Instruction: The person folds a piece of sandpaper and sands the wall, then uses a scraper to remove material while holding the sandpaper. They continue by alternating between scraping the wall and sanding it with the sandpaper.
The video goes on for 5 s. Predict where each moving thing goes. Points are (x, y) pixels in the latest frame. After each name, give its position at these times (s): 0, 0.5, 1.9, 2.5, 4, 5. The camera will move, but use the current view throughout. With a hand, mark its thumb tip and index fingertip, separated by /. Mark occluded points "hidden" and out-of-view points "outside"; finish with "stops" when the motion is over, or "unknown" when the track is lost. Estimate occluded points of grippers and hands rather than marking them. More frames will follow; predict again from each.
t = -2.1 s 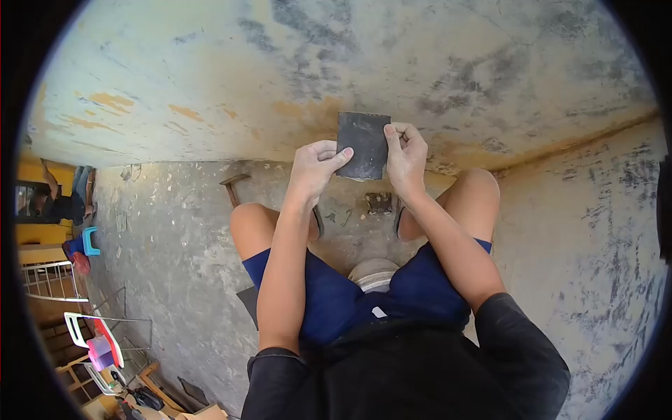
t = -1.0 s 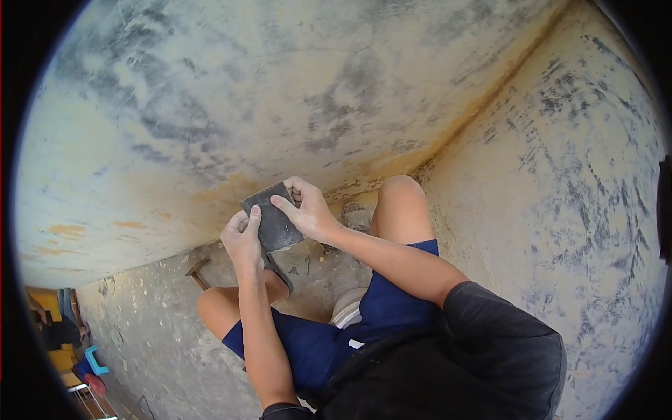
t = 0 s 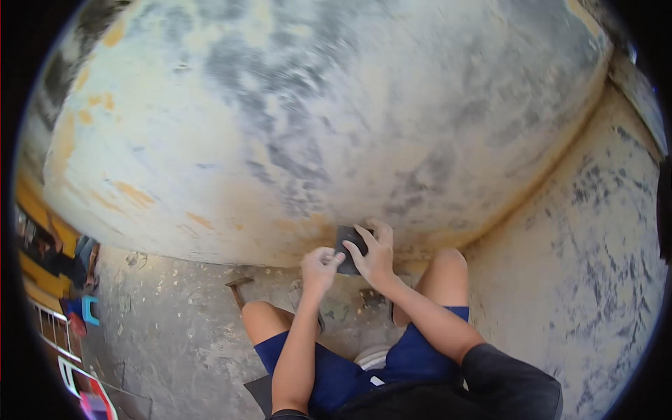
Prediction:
dark grey sandpaper sheet: (352, 250) (351, 265) (370, 266) (375, 273) (358, 266) (404, 255)
left hand: (340, 255)/(335, 254) (342, 264)/(337, 263) (349, 257)/(351, 255) (366, 281)/(363, 284) (349, 267)/(352, 274) (391, 250)/(389, 253)
right hand: (348, 243)/(357, 227) (344, 260)/(359, 244) (375, 269)/(395, 244) (376, 266)/(384, 249) (356, 261)/(358, 253) (411, 251)/(415, 241)

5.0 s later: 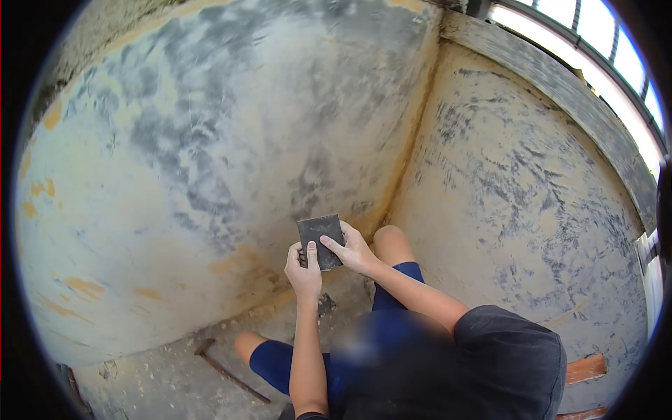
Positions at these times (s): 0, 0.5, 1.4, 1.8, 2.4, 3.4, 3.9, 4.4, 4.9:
dark grey sandpaper sheet: (321, 241) (486, 54) (561, 88) (562, 76) (562, 86) (312, 158) (234, 208) (251, 221) (196, 240)
left hand: (308, 242)/(309, 246) (469, 32)/(463, 45) (552, 73)/(546, 66) (554, 77)/(545, 67) (554, 83)/(546, 75) (293, 137)/(277, 166) (212, 192)/(209, 224) (227, 208)/(230, 238) (172, 233)/(183, 259)
right hand: (324, 235)/(325, 229) (526, 68)/(537, 53) (592, 96)/(593, 96) (597, 99)/(596, 94) (590, 105)/(594, 101) (575, 116)/(593, 89) (573, 118)/(592, 94) (572, 128)/(594, 112) (569, 125)/(590, 102)

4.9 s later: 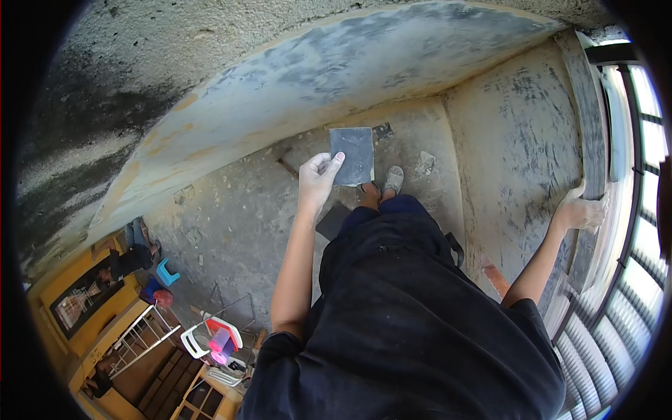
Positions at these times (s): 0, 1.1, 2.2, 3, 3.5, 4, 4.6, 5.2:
dark grey sandpaper sheet: (352, 155) (283, 207) (238, 185) (188, 221) (200, 221) (192, 207) (176, 213) (183, 215)
left hand: (341, 155)/(342, 160) (271, 210)/(277, 211) (225, 191)/(232, 191) (181, 224)/(186, 224) (191, 219)/(196, 219) (183, 207)/(189, 208) (167, 213)/(173, 215) (174, 215)/(180, 215)
right hand: (584, 178)/(606, 193) (582, 189)/(603, 198) (583, 181)/(601, 197) (286, 220)/(291, 207) (283, 219)/(291, 212) (249, 205)/(253, 196) (226, 221)/(230, 213) (211, 224)/(214, 216)

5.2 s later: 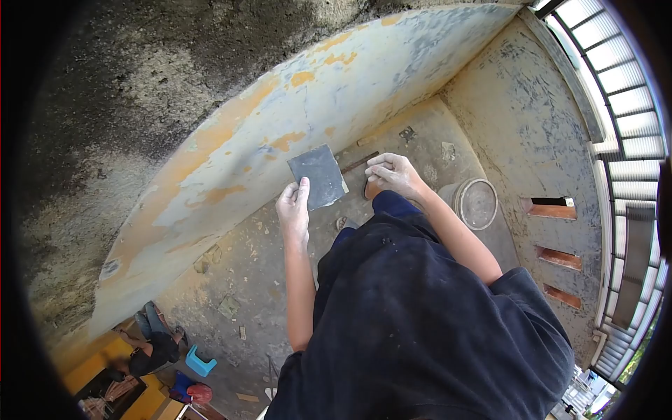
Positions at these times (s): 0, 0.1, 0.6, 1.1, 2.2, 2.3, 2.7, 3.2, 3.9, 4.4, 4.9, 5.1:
dark grey sandpaper sheet: (318, 177) (309, 175) (330, 184) (344, 172) (403, 144) (409, 145) (398, 146) (346, 157) (366, 159) stops
left hand: (304, 179)/(308, 182) (296, 179)/(300, 181) (318, 187)/(322, 192) (335, 176)/(336, 182) (388, 152)/(376, 127) (394, 154)/(381, 127) (381, 155)/(370, 137) (334, 144)/(330, 144) (364, 141)/(357, 139) (364, 144)/(361, 139) (358, 151)/(355, 142) (359, 144)/(357, 139)
right hand: (374, 168)/(369, 165) (378, 160)/(372, 157) (378, 172)/(373, 170) (357, 167)/(361, 145) (406, 142)/(394, 126) (411, 145)/(396, 129) (394, 124)/(383, 134) (360, 139)/(351, 131) (370, 146)/(370, 142) (369, 142)/(366, 142) stops

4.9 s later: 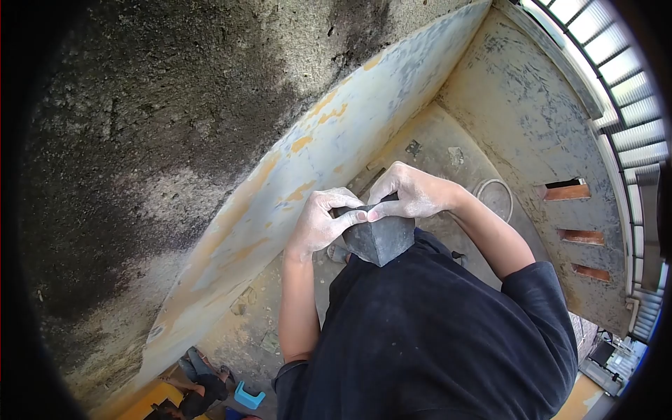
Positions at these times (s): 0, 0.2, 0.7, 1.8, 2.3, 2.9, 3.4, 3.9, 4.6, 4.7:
dark grey sandpaper sheet: (377, 232) (377, 231) (362, 202) (376, 222) (375, 226) (376, 225) (373, 230) (371, 216) (359, 211) (363, 212)
left hand: (367, 220)/(363, 210) (367, 215)/(364, 209) (340, 177)/(351, 177) (371, 205)/(365, 199) (361, 198)/(354, 202) (356, 199)/(361, 192) (362, 203)/(360, 200) (364, 207)/(358, 204) (352, 202)/(356, 204) (358, 207)/(363, 206)
right hand: (373, 220)/(371, 216) (372, 218)/(369, 213) (376, 229)/(357, 170) (388, 212)/(393, 197) (370, 209)/(380, 204) (372, 199)/(375, 197) (377, 207)/(376, 197) (379, 190)/(377, 187) (395, 210)/(377, 193) (392, 198)/(380, 189)

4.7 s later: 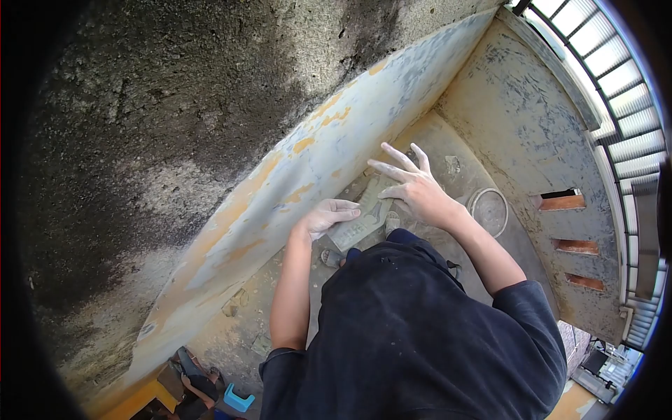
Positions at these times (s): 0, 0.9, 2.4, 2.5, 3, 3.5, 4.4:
dark grey sandpaper sheet: (362, 215) (370, 212) (373, 225) (373, 227) (376, 227) (375, 230) (379, 232)
left hand: (357, 210)/(362, 210) (362, 193)/(358, 192) (370, 209)/(362, 208) (370, 218)/(361, 213) (374, 222)/(369, 218) (375, 233)/(368, 227) (376, 241)/(372, 230)
right hand: (392, 202)/(381, 192) (370, 199)/(369, 193) (379, 221)/(381, 214) (381, 223)/(379, 214) (384, 226)/(384, 215) (387, 237)/(388, 226) (392, 245)/(390, 233)

